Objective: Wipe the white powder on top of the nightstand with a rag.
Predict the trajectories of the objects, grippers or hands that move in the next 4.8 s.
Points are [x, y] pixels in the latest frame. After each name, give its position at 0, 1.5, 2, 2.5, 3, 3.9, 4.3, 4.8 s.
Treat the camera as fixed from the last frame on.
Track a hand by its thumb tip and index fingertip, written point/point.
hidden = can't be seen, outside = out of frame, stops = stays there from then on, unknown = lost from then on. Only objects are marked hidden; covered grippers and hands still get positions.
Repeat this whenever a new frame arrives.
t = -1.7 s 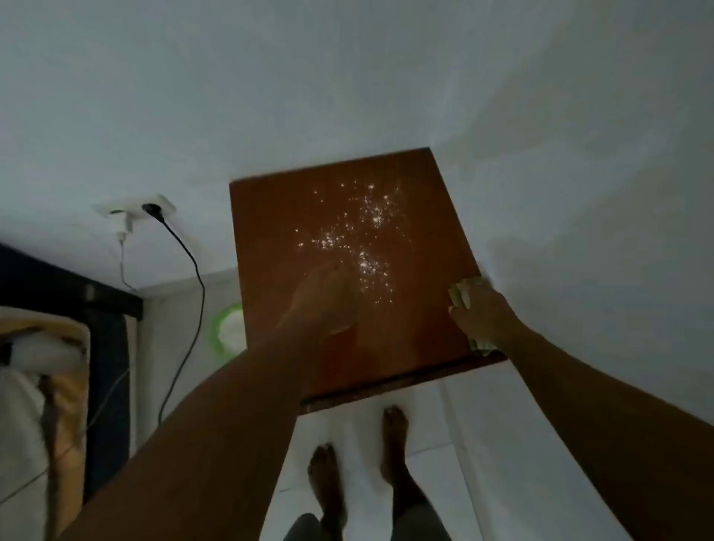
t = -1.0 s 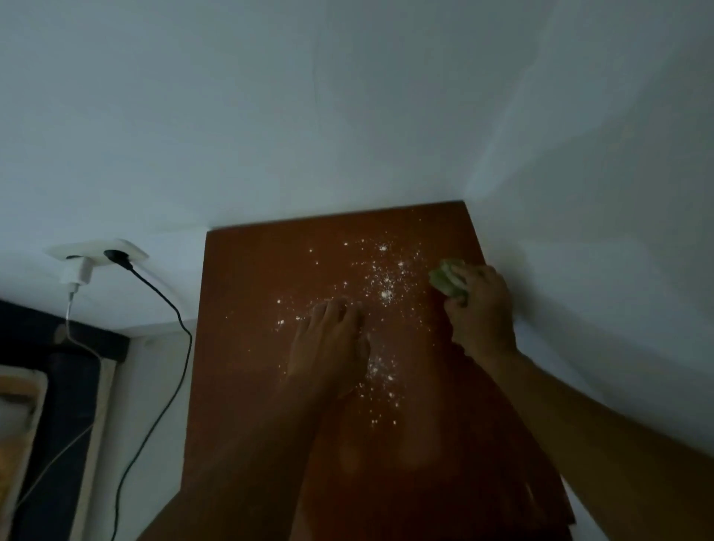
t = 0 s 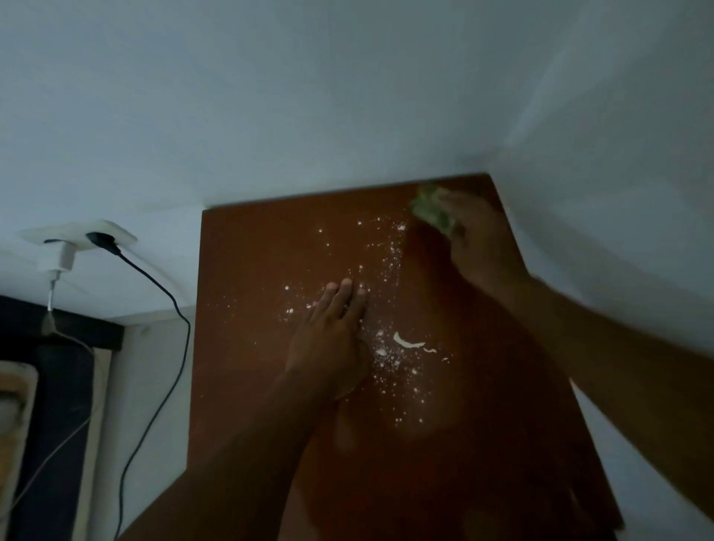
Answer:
green rag: [433, 210] [388, 195] [325, 243] [281, 352] [246, 360] [251, 216] [257, 368] [275, 386]
left hand: [366, 331]/[362, 279] [323, 336]/[323, 294] [283, 385]/[277, 344] [251, 405]/[249, 371] [235, 409]/[228, 392] [215, 430]/[213, 387] [205, 442]/[211, 381] [224, 500]/[216, 428]
right hand: [460, 226]/[441, 201] [408, 214]/[393, 191] [356, 253]/[333, 236] [317, 358]/[281, 346] [280, 364]/[250, 358] [279, 229]/[264, 211] [294, 382]/[258, 373] [312, 399]/[282, 384]

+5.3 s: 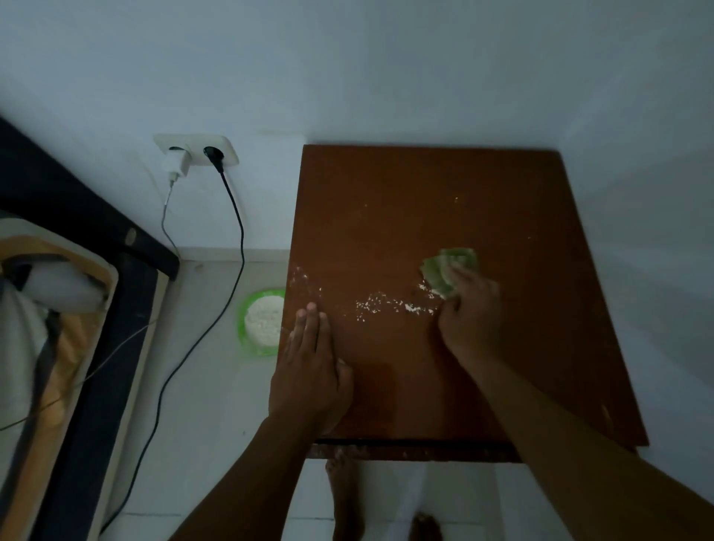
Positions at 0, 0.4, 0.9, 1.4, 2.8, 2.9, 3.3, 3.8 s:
green rag: [448, 271] [467, 242] [414, 231] [430, 206] [564, 276] [577, 306] [408, 265] [353, 234]
left hand: [342, 355]/[320, 309] [329, 347]/[321, 305] [332, 310]/[327, 286] [331, 316]/[326, 301] [346, 316]/[330, 280] [347, 317]/[329, 280] [332, 336]/[322, 294] [294, 345]/[290, 307]
right hand: [456, 299]/[448, 270] [470, 255]/[474, 227] [431, 249]/[424, 216] [431, 238]/[426, 211] [563, 307]/[570, 275] [566, 335]/[580, 299] [426, 290]/[420, 258] [382, 251]/[362, 230]

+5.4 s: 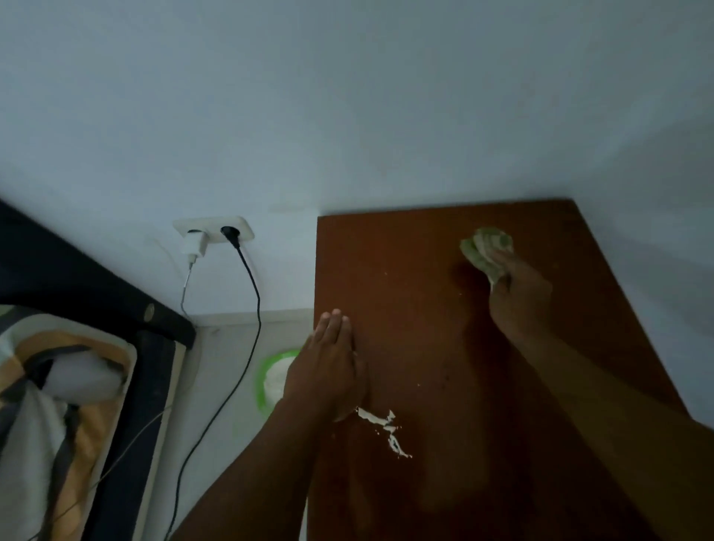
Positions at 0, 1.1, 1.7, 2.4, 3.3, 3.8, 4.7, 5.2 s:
green rag: [488, 252] [429, 253] [466, 268] [550, 213] [475, 207] [396, 258] [355, 259] [460, 248]
left hand: [359, 345]/[345, 309] [354, 328]/[344, 295] [425, 305]/[408, 273] [427, 302]/[412, 272] [421, 299]/[411, 271] [359, 327]/[342, 289] [335, 354]/[333, 324] [342, 362]/[342, 337]
right hand: [506, 276]/[491, 253] [463, 250]/[442, 235] [502, 283]/[469, 264] [548, 238]/[536, 211] [485, 241]/[464, 211] [423, 274]/[397, 254] [373, 274]/[348, 251] [461, 269]/[449, 246]

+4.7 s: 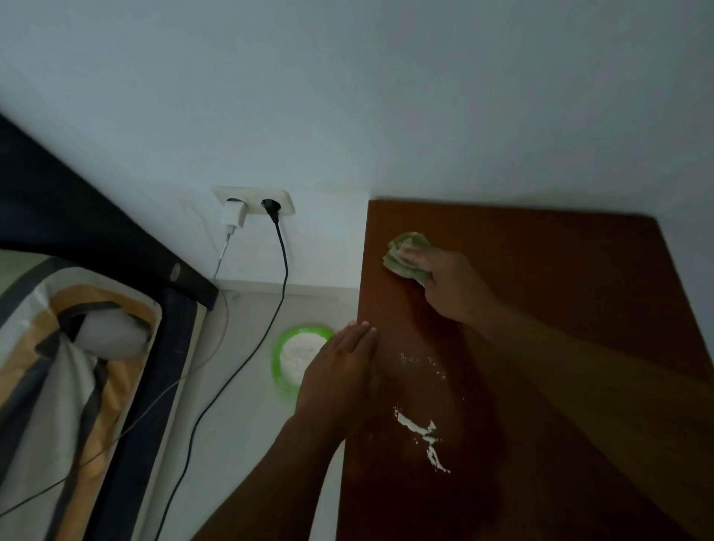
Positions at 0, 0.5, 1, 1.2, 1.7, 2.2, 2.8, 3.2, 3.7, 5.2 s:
green rag: [408, 257] [527, 260] [469, 352] [579, 296] [505, 394] [586, 430] [542, 476] [411, 365] [489, 392] [571, 506]
left hand: [381, 360]/[379, 325] [389, 370]/[389, 341] [389, 390]/[388, 345] [391, 397]/[386, 348] [391, 417]/[384, 365] [371, 539]/[361, 450] outside/[357, 464] outside/[351, 471] [344, 529]/[363, 446] outside/[402, 481]
right hand: [425, 276]/[402, 247] [523, 283]/[514, 256] [481, 375]/[463, 346] [570, 316]/[568, 285] [517, 435]/[513, 391] [553, 460]/[582, 419] [513, 512]/[537, 466] [416, 389]/[419, 355] [492, 431]/[494, 389] outside/[581, 517]

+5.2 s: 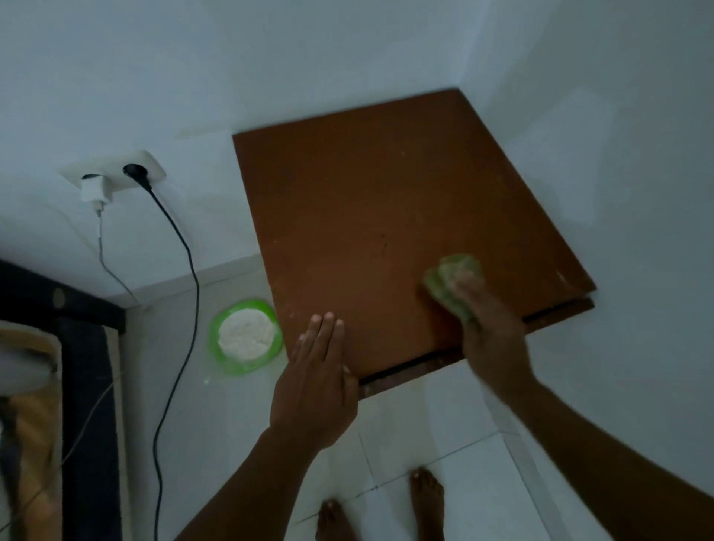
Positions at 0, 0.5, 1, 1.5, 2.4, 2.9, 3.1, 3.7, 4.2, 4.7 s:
green rag: [453, 284] [455, 304] [488, 279] [500, 165] [437, 99] [380, 156] [405, 170] [484, 213] [295, 287] [396, 286]
left hand: [342, 366]/[336, 329] [423, 340]/[404, 300] [430, 290]/[414, 258] [403, 243]/[396, 209] [358, 220]/[359, 185] [354, 217]/[354, 187] [351, 210]/[348, 184] [317, 361]/[300, 317] [302, 400]/[293, 347] [287, 435]/[290, 372]
right hand: [472, 314]/[459, 285] [467, 328]/[444, 300] [500, 309]/[478, 282] [489, 192]/[489, 166] [439, 114]/[435, 95] [397, 178]/[375, 156] unknown

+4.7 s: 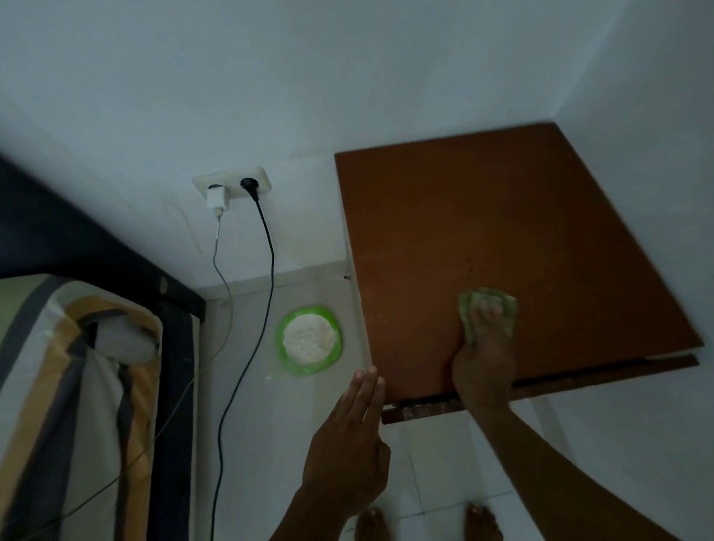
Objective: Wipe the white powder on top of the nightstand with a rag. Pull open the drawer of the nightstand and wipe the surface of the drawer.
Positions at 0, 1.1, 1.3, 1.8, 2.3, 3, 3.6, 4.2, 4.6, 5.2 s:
green rag: [488, 312] [343, 308] [413, 280] [446, 328] [453, 333] [460, 377] [461, 380] [467, 386] [476, 393] [428, 445]
brown wooden drawer: [541, 389] [541, 389] [541, 389] [541, 389] [541, 389] [541, 389] [541, 389] [526, 388] [541, 400] [536, 414]
left hand: [379, 441]/[381, 382] [388, 441]/[389, 378] [390, 439]/[389, 378] [397, 438]/[389, 378] [418, 450]/[390, 385] [429, 446]/[396, 395] [420, 461]/[408, 423] [425, 458]/[407, 408] [435, 457]/[411, 409] [413, 460]/[399, 423]
right hand: [477, 346]/[476, 308] [361, 322]/[339, 307] [415, 290]/[408, 273] [459, 359]/[442, 329] [463, 359]/[447, 326] [466, 399]/[454, 370] [460, 402]/[454, 372] [471, 408]/[462, 379] [492, 415]/[474, 387] [435, 458]/[420, 445]

